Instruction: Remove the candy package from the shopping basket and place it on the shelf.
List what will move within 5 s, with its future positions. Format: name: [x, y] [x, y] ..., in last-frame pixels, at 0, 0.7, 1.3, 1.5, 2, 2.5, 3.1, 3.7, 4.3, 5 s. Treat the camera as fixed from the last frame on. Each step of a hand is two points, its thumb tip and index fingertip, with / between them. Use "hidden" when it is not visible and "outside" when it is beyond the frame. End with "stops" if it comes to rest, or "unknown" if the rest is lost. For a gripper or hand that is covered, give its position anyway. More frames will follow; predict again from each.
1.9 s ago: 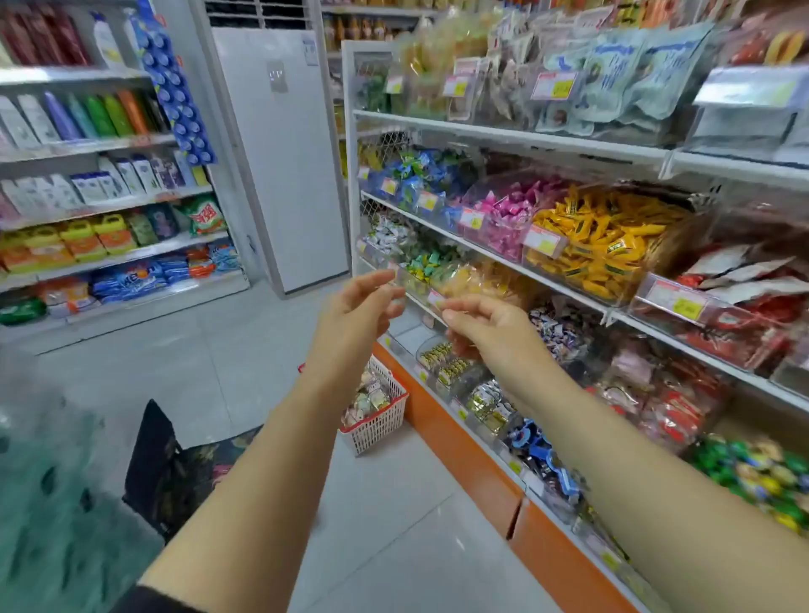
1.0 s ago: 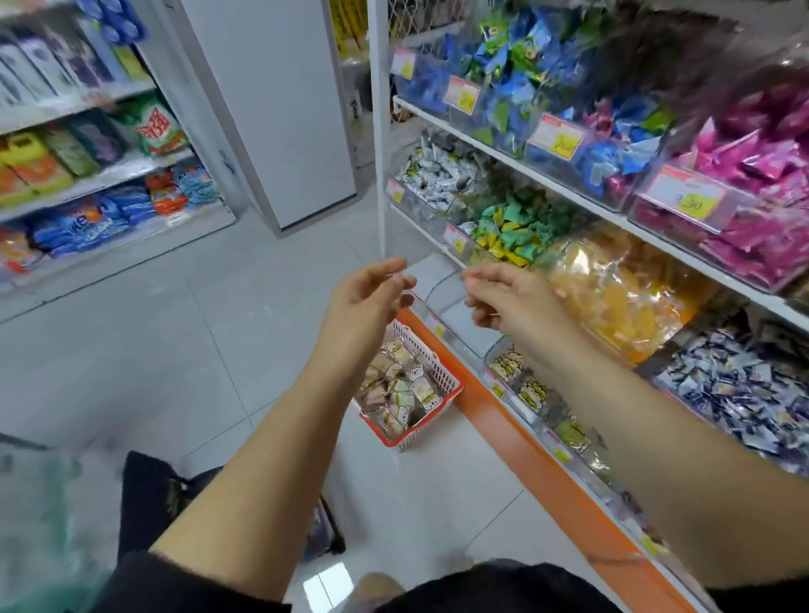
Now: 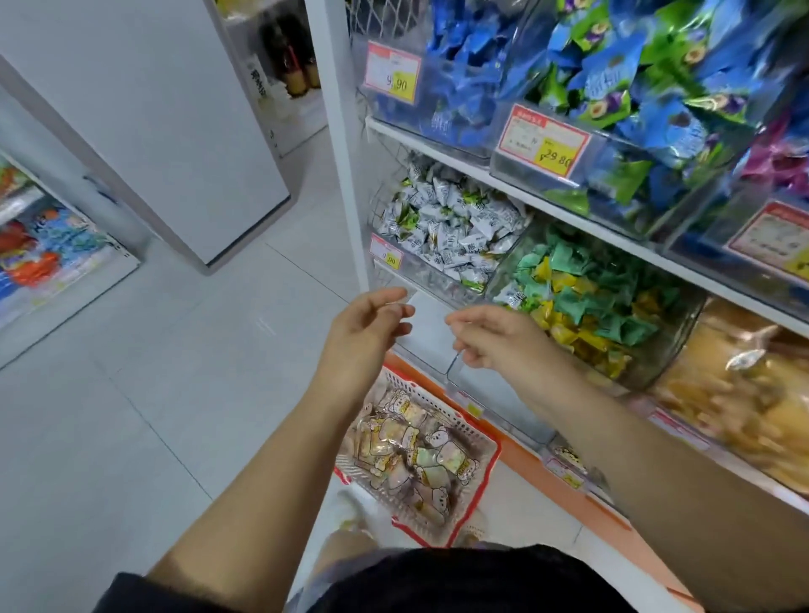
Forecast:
orange fox candy pouch: hidden hidden hidden hidden hidden hidden [373, 404] [406, 397] [413, 410] [384, 371]
orange fox candy pouch: hidden hidden hidden hidden hidden hidden [405, 448] [424, 426] [413, 414] [383, 378]
left hand: [392, 308]/[407, 297] [353, 327]/[364, 323] [385, 394]/[393, 393] [396, 403]/[404, 399] [395, 433]/[406, 420] [392, 444]/[405, 423] [369, 408]/[372, 404] [409, 399]/[412, 397] [412, 425]/[422, 409] [379, 381]/[379, 363]
right hand: [453, 328]/[444, 323] [396, 372]/[392, 370] [412, 418]/[410, 417] [410, 415]/[408, 416] [408, 442]/[412, 440] [410, 439]/[408, 434] [399, 456]/[408, 451] [449, 421]/[443, 417] [442, 405]/[438, 401] [383, 385]/[392, 370]

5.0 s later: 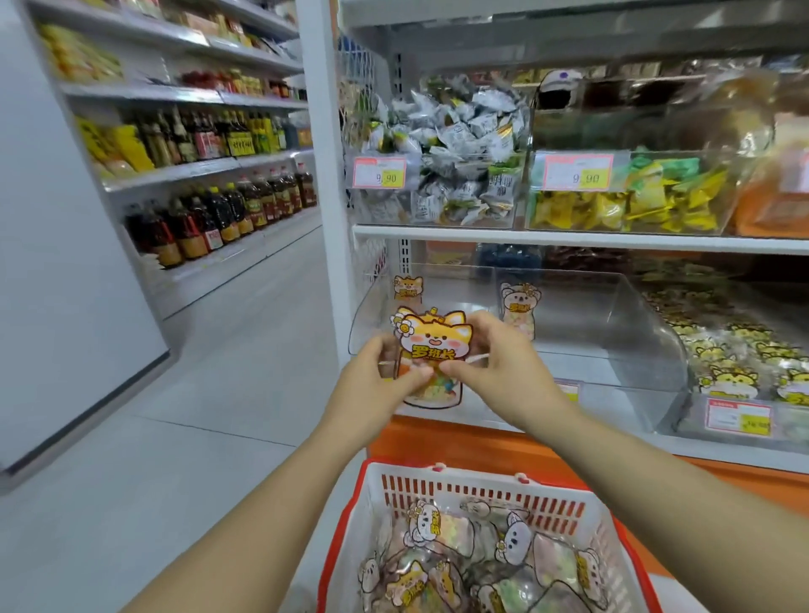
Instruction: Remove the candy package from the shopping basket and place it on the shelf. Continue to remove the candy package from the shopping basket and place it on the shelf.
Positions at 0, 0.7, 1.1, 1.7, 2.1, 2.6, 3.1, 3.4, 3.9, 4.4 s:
orange fox candy pouch: [427, 354] [412, 301] [411, 304] [408, 302] [410, 303] [411, 303] [405, 304] hidden hidden hidden
orange fox candy pouch: [432, 359] [412, 304] [414, 307] [407, 306] stops
left hand: [429, 367]/[415, 342] [374, 348]/[373, 336] [366, 345]/[370, 344] [366, 344]/[370, 344] [367, 344]/[371, 344] [367, 346]/[372, 345] [367, 350]/[372, 347] [374, 373]/[381, 363] [422, 536]/[431, 528] outside/[420, 580]
right hand: [438, 369]/[443, 334] [417, 311]/[427, 299] [414, 307]/[425, 298] [413, 314]/[423, 315] [414, 317]/[428, 316] [413, 325]/[435, 317] [417, 330]/[435, 312] [419, 329]/[416, 316] [484, 548]/[482, 549] outside

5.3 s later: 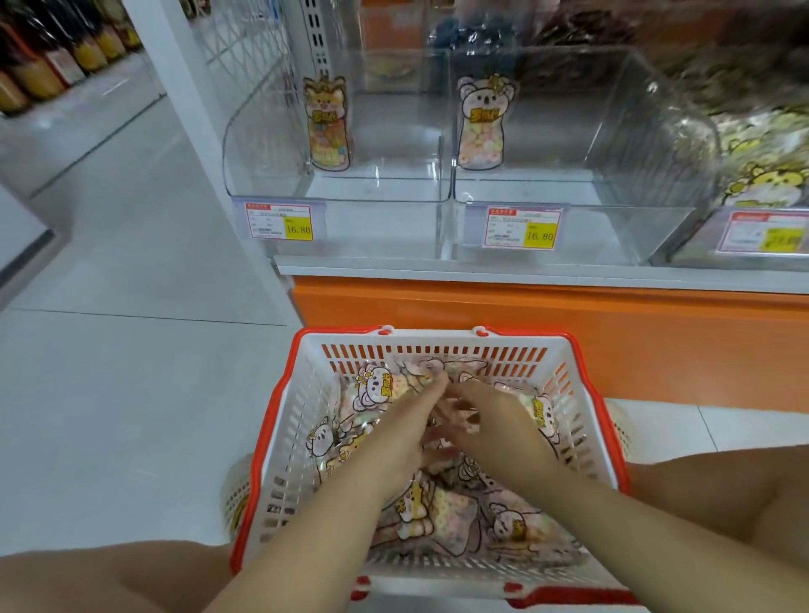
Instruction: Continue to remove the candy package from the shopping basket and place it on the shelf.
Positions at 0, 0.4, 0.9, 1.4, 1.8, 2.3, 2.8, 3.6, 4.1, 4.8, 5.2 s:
koala pouch with pink candy: [423, 423] [394, 407] [386, 417] [376, 389] [444, 326] [524, 237] [556, 107] [482, 135] stops
koala pouch with green candy: [461, 436] [463, 432] [455, 448] [471, 376] [511, 310] [546, 243] [592, 105] [535, 134] [534, 134] [523, 136] [524, 135]
left hand: [446, 380]/[461, 408] [399, 401]/[402, 403] [395, 408]/[397, 409] [387, 381]/[388, 379] [455, 308]/[450, 308] [554, 283]/[530, 221] [562, 155]/[562, 75] [481, 126]/[482, 122] [470, 146]/[474, 132] [480, 139]/[479, 106] [489, 131]/[490, 79]
right hand: [440, 422]/[429, 396] [479, 449]/[474, 405] [477, 455]/[464, 418] [459, 378]/[472, 364] [507, 289]/[498, 284] [577, 215]/[624, 135] [591, 122]/[610, 59] [533, 132]/[541, 100] [530, 127]/[562, 119] [516, 129]/[550, 121] [517, 141]/[550, 134]

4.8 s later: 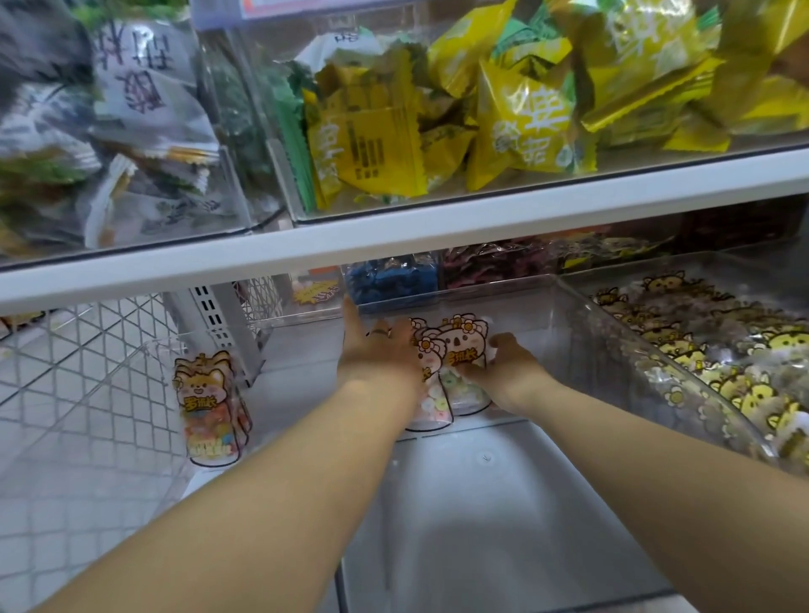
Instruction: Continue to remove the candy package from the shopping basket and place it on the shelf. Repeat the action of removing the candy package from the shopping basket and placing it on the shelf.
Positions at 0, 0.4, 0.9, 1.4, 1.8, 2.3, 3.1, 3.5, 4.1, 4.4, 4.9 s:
koala pouch with pink candy: [422, 382] [419, 383] [411, 382] [410, 384] [414, 382] [407, 371] stops
left hand: [409, 398]/[401, 353] [419, 379]/[407, 321] [414, 374]/[406, 322] [404, 364]/[393, 313] [408, 364]/[393, 307] [481, 542]/[441, 465] outside outside outside outside outside
right hand: [453, 366]/[490, 344] [458, 379]/[494, 358] [459, 376]/[493, 353] [460, 380]/[489, 347] [463, 378]/[506, 332] [521, 551]/[506, 497] outside outside outside outside unknown

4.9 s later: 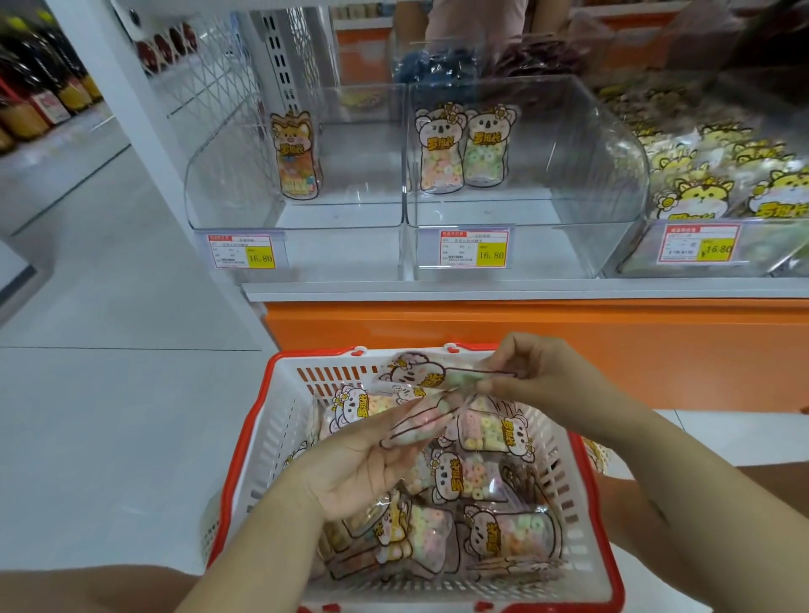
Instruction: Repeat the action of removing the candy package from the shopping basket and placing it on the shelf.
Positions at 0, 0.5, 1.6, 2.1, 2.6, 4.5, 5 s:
koala pouch with pastel candy: [423, 420] [406, 441] [469, 265] [432, 165] [441, 162] hidden [450, 164]
koala pouch with pastel candy: [442, 375] [488, 352] [495, 267] [561, 132] [537, 130] hidden [525, 150]
left hand: [422, 419]/[439, 415] [417, 469]/[416, 445] [493, 314]/[488, 260] [483, 167]/[479, 119] [471, 153]/[479, 140] unknown
right hand: [477, 394]/[488, 383] [511, 361]/[535, 359] [487, 310]/[483, 238] [567, 133]/[585, 93] [550, 116]/[548, 101] unknown

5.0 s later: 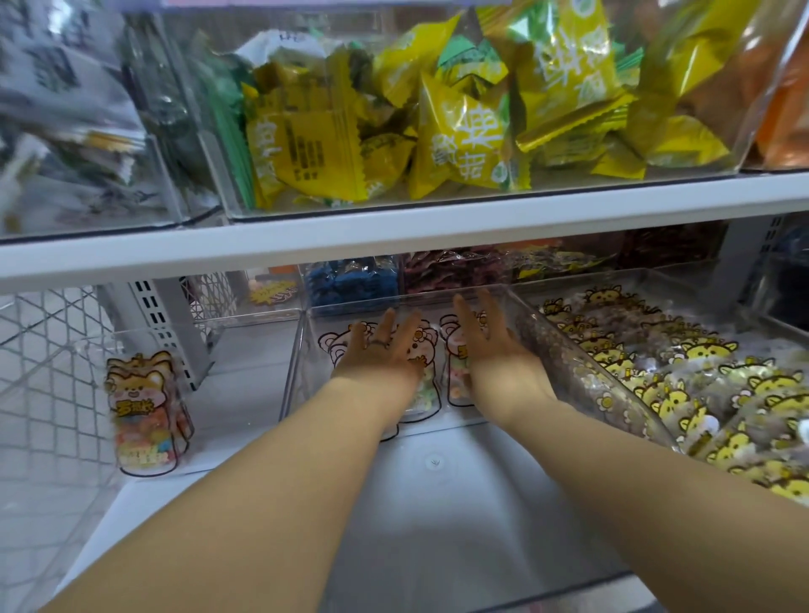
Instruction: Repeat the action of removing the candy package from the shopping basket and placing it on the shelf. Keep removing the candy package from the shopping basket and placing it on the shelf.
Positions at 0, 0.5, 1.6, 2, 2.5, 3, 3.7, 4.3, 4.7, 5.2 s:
koala pouch with pastel candy: [377, 389] [365, 387] [359, 382] [357, 383] [357, 383] [364, 384] stops
left hand: [406, 378]/[416, 335] [355, 469]/[385, 423] [363, 468]/[376, 416] [376, 480]/[377, 425] [374, 477]/[380, 413] [388, 448]/[389, 416] outside outside outside outside
right hand: [473, 382]/[464, 300] [455, 436]/[399, 388] [439, 439]/[403, 394] [445, 434]/[421, 411] [446, 431]/[420, 421] [460, 449]/[434, 422] outside outside outside outside

